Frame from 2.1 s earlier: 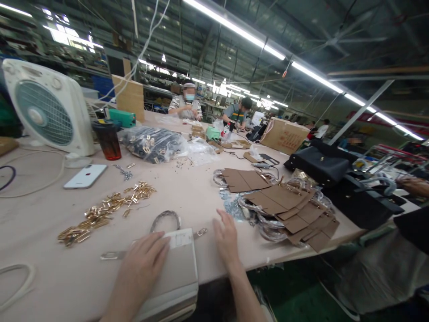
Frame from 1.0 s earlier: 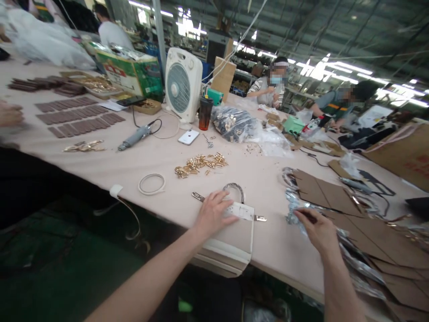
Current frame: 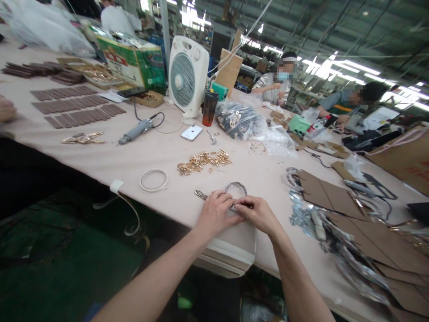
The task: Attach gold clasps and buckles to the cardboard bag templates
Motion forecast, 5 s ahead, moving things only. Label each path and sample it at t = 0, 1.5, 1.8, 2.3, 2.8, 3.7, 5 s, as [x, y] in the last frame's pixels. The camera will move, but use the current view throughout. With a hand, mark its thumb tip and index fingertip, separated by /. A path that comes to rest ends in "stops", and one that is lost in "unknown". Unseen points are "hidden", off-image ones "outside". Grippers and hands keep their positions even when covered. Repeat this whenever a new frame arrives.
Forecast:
small silver backing plate: hidden hidden hidden hidden hidden [297, 200] [253, 213]
left hand: [242, 218]/[238, 203] [241, 216]/[241, 199] [251, 221]/[255, 214] [258, 216]/[259, 213] [259, 215]/[258, 214] [256, 223]/[257, 211] [255, 221]/[256, 212]
right hand: [236, 207]/[233, 206] [258, 224]/[257, 213] [258, 223]/[253, 213] [265, 225]/[258, 215] [265, 225]/[260, 214] [297, 201]/[295, 200] [255, 214]/[254, 211]

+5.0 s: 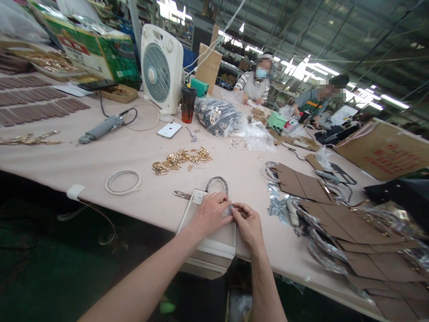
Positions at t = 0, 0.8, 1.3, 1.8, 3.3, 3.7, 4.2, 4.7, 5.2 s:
small silver backing plate: hidden hidden hidden hidden [200, 197] [195, 202] [194, 205] stops
left hand: [232, 215]/[233, 206] [234, 213]/[235, 203] [233, 213]/[235, 204] [233, 220]/[233, 205] [201, 209]/[202, 201] [203, 217]/[203, 197] [202, 215]/[201, 198] stops
right hand: [232, 208]/[231, 206] [257, 205]/[254, 201] [277, 199]/[270, 196] unknown

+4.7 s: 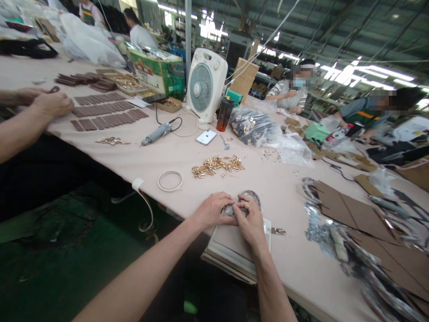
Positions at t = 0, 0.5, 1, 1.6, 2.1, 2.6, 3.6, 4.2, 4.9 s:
pale-handled hand tool: [339, 244] [339, 244] [339, 244] [339, 244] [352, 244] [344, 243] [280, 216] [278, 221] [280, 231]
left hand: [239, 224]/[237, 206] [237, 222]/[237, 206] [237, 221]/[239, 203] [257, 238]/[271, 234] [261, 234]/[270, 232] [261, 232]/[271, 232] [261, 234]/[264, 232] [264, 234]/[265, 230] [267, 242]/[269, 224]
right hand: [236, 206]/[235, 209] [235, 207]/[233, 209] [242, 209]/[243, 201] [337, 232]/[344, 228] [349, 243]/[355, 235] [342, 242]/[344, 244] [289, 194]/[283, 203] [277, 212]/[272, 220] [287, 224]/[278, 235]

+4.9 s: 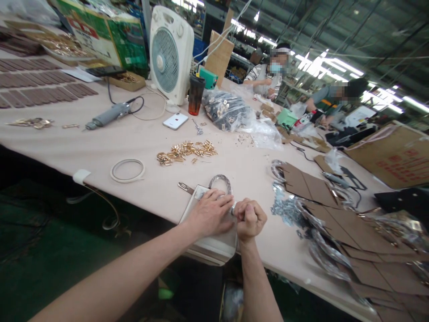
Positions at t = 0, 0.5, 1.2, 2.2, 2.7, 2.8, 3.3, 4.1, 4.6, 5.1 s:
pale-handled hand tool: [241, 211] [240, 203] [261, 205] [225, 186] [218, 186] [216, 188] [227, 199] [212, 193] [211, 187] [209, 186]
left hand: [233, 222]/[236, 205] [235, 223]/[235, 201] [224, 212]/[224, 196] [217, 204]/[219, 199] [217, 204]/[220, 198] [216, 203]/[219, 198] [221, 214]/[221, 195] [221, 214]/[220, 195] [220, 213]/[219, 197] [222, 209]/[219, 193]
right hand: [248, 204]/[240, 215] [257, 189]/[251, 202] [277, 193]/[268, 202] [240, 169]/[235, 180] [231, 176]/[227, 188] [223, 183]/[220, 196] [251, 189]/[243, 201] [237, 176]/[232, 191] [230, 176]/[228, 192] [224, 166]/[224, 178]

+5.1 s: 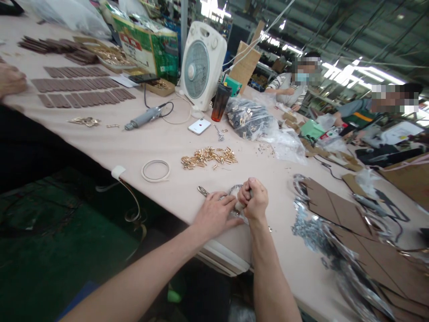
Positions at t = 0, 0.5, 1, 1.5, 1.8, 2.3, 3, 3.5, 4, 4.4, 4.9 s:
pale-handled hand tool: [245, 200] [240, 199] [248, 212] [240, 201] [240, 202] [239, 200] [232, 189] [229, 189] [218, 195] [241, 199] [218, 201]
left hand: [244, 222]/[241, 203] [242, 221]/[238, 208] [243, 223]/[240, 207] [240, 222]/[239, 208] [239, 222]/[238, 206] [240, 221]/[240, 197] [220, 209]/[222, 205] [218, 207]/[221, 205] [216, 207]/[218, 208] [227, 223]/[224, 199] [218, 214]/[220, 202]
right hand: [253, 178]/[251, 190] [237, 185]/[238, 198] [256, 202]/[254, 215] [241, 186]/[242, 203] [246, 187]/[245, 203] [242, 187]/[241, 201] [237, 166]/[236, 177] [232, 166]/[231, 175] [213, 187]/[215, 198] [256, 188]/[248, 198] [213, 190]/[213, 203]

